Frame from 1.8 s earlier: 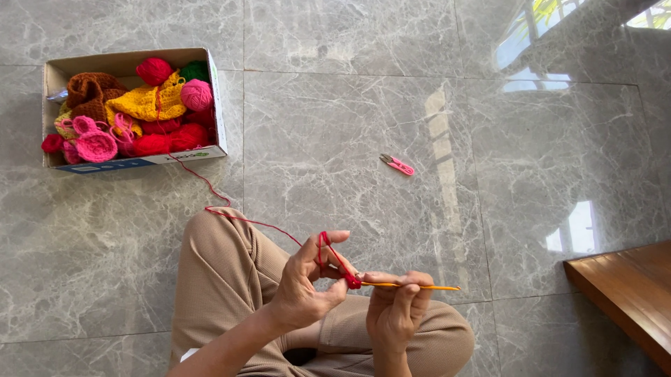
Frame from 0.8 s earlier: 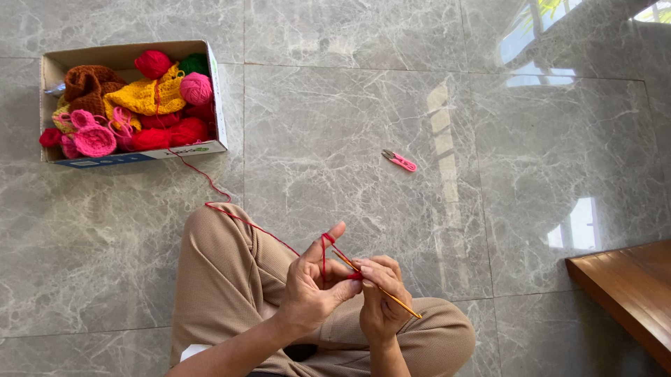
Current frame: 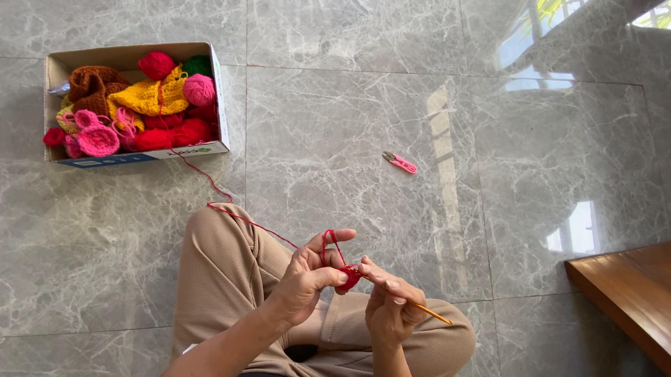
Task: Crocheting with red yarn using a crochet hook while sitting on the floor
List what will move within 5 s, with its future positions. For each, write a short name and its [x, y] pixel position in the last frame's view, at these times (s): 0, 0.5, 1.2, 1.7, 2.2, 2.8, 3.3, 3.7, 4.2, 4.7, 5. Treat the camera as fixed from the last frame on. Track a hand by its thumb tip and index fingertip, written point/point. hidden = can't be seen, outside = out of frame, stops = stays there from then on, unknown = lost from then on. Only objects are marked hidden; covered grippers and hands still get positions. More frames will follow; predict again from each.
orange crochet hook: [403, 296] [408, 295] [378, 294] [401, 291] [406, 291] [398, 270] [427, 294] [412, 279] [397, 275] [396, 288] [387, 306]
small red crochet piece with yarn: [349, 279] [341, 277] [357, 276] [349, 276] [334, 276] [380, 282] [419, 317] [399, 302] [373, 288] [364, 280] [357, 273]
left hand: [341, 278]/[353, 236] [334, 278]/[350, 244] [360, 285]/[355, 236] [343, 277]/[351, 228] [330, 275]/[350, 248] [335, 273]/[335, 268] [288, 289]/[281, 273] [292, 256]/[293, 243] [341, 293]/[328, 195] [358, 280]/[331, 207] [353, 277]/[318, 204]
right hand: [398, 299]/[392, 288] [410, 299]/[400, 286] [362, 283]/[361, 283] [399, 294]/[394, 283] [410, 296]/[400, 284] [411, 271]/[397, 266] [445, 288]/[433, 288] [429, 274]/[416, 275] [409, 278]/[397, 269] [392, 286]/[386, 279] [371, 288]/[369, 287]

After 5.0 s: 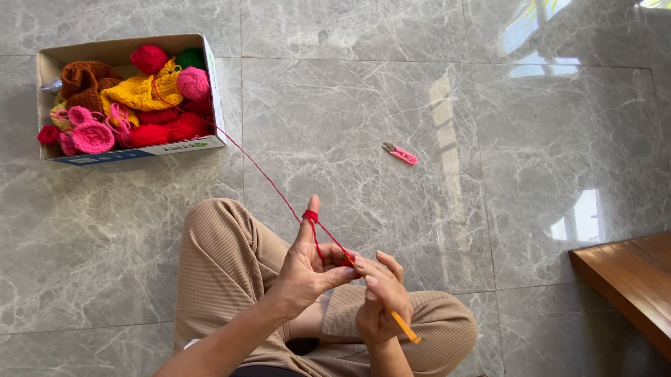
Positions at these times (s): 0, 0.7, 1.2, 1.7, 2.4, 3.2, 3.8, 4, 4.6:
orange crochet hook: [385, 303] [397, 272] [409, 282] [408, 282] [408, 297] [382, 315] [383, 287] [384, 285] [408, 281]
left hand: [351, 273]/[315, 199] [350, 277]/[342, 218] [348, 286]/[328, 225] [346, 288]/[299, 209] [349, 283]/[319, 227] [355, 277]/[332, 229] [351, 286]/[314, 204] [354, 284]/[310, 207] [343, 273]/[319, 211]
right hand: [369, 284]/[367, 283] [410, 277]/[396, 267] [413, 285]/[399, 275] [410, 286]/[397, 277] [399, 299]/[390, 286] [371, 305]/[369, 298] [377, 291]/[374, 283] [380, 290]/[378, 279] [414, 287]/[401, 276]

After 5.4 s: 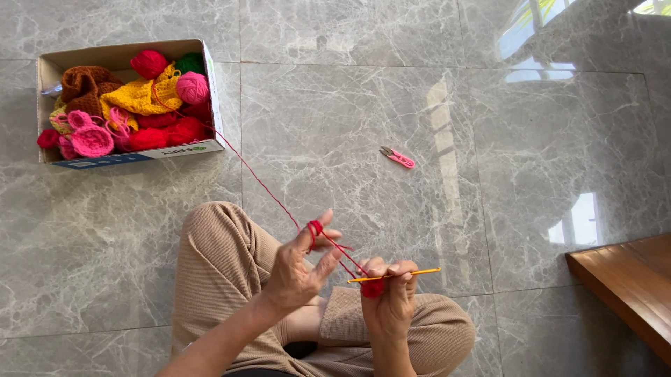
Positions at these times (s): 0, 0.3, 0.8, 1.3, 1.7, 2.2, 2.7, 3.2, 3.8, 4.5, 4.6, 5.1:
orange crochet hook: [394, 275] [386, 276] [393, 285] [397, 282] [393, 293] [380, 300] [403, 278] [412, 289] [414, 282] [413, 276] [413, 277] [398, 317]
small red crochet piece with yarn: [372, 287] [367, 293] [383, 306] [379, 298] [364, 283] [360, 290] [358, 285] [362, 278] [356, 281] [359, 286] [358, 286] [354, 272]
left hand: [340, 257]/[326, 221] [330, 275]/[333, 239] [331, 248]/[332, 225] [330, 241]/[321, 231] [359, 290]/[352, 220] [353, 293]/[362, 237] [351, 288]/[362, 246] [358, 287]/[348, 253] [353, 284]/[351, 275] [358, 292]/[357, 277] [357, 291]/[355, 277] [351, 276]/[345, 265]
right hand: [408, 280]/[394, 273] [394, 279]/[381, 274] [410, 283]/[394, 284] [408, 285]/[393, 280] [380, 286]/[380, 281] [369, 295]/[369, 295] [413, 283]/[397, 271] [417, 297]/[405, 281] [419, 288]/[404, 278] [419, 280]/[402, 273] [417, 282]/[401, 274] [393, 317]/[387, 304]

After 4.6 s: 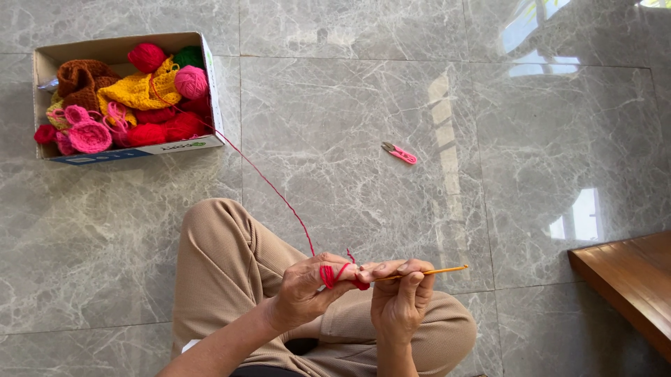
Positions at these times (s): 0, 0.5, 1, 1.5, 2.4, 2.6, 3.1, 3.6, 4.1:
orange crochet hook: [415, 274] [400, 314] [369, 308] [385, 310] [407, 272] [403, 275] [385, 286] [375, 290] [369, 286]
small red crochet piece with yarn: [360, 283] [356, 269] [360, 274] [360, 276] [359, 269] [359, 269] [355, 268] [357, 274] [354, 269]
left hand: [359, 288]/[357, 275] [353, 273]/[347, 262] [354, 280]/[347, 237] [351, 281]/[348, 247] [349, 271]/[340, 258] [353, 272]/[347, 255] [348, 270]/[351, 232] [349, 273]/[346, 222] [353, 277]/[318, 211]
right hand: [420, 279]/[403, 271] [395, 314]/[389, 301] [357, 302]/[360, 300] [380, 305]/[377, 299] [421, 275]/[404, 269] [413, 279]/[400, 272] [383, 291]/[378, 280] [367, 285]/[365, 284] [358, 278]/[359, 275]

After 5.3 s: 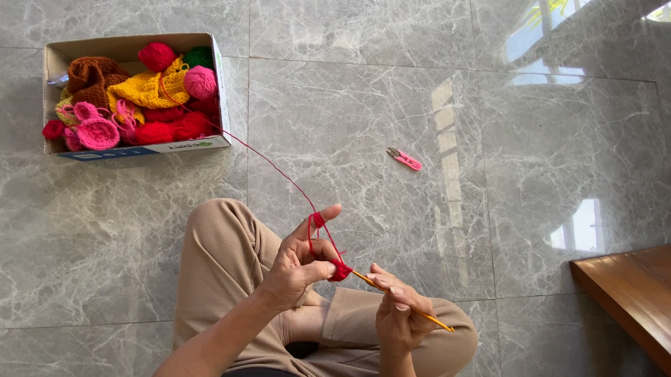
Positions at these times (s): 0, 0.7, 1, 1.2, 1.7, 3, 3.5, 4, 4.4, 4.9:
orange crochet hook: [399, 298] [386, 287] [388, 288] [391, 291] [409, 292] [402, 274] [399, 275] [374, 296] [401, 279] [408, 277]
small red crochet piece with yarn: [340, 270] [365, 284] [368, 286] [364, 290] [349, 279] [376, 284] [368, 271] [360, 277] [360, 281] [356, 284]
left hand: [330, 272]/[338, 210] [363, 291]/[345, 223] [357, 291]/[352, 222] [355, 292]/[363, 233] [341, 280]/[352, 224] [357, 296]/[335, 199] [360, 276]/[348, 220] [354, 279]/[344, 221] [352, 282]/[346, 224] [349, 287]/[329, 215]
right hand: [401, 306]/[394, 296] [375, 288]/[375, 282] [384, 296]/[382, 286] [394, 299]/[387, 288] [413, 298]/[404, 284] [417, 277]/[403, 269] [404, 281]/[396, 272] [366, 290]/[365, 291] [412, 285]/[400, 274] [418, 282]/[402, 273]

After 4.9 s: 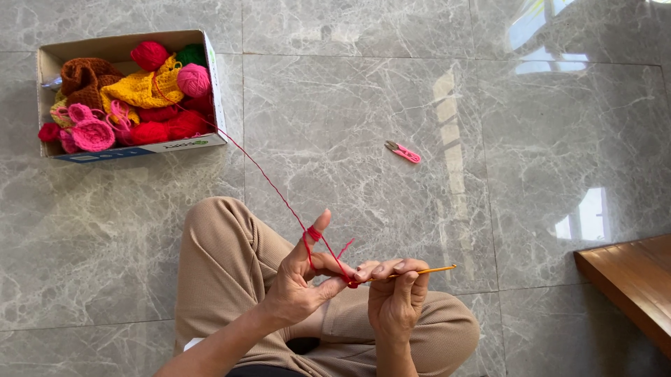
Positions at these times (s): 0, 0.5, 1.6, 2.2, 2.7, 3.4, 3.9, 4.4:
orange crochet hook: [405, 274] [411, 288] [417, 282] [380, 281] [400, 281] [419, 291] stops
small red crochet piece with yarn: [352, 282] [349, 279] [359, 274] [368, 284] [368, 287] [356, 280] [360, 283] [366, 281]
left hand: [345, 285]/[324, 213] [349, 287]/[337, 240] [358, 281]/[348, 245] [365, 288]/[312, 220] [363, 292]/[318, 212] [357, 284]/[326, 226] [358, 289]/[337, 237] [363, 289]/[350, 250]
right hand: [415, 279]/[399, 270] [412, 292]/[400, 280] [425, 290]/[413, 276] [389, 289]/[378, 278] [412, 287]/[401, 279] [429, 299]/[414, 284] [428, 295]/[414, 282] [425, 303]/[415, 285]

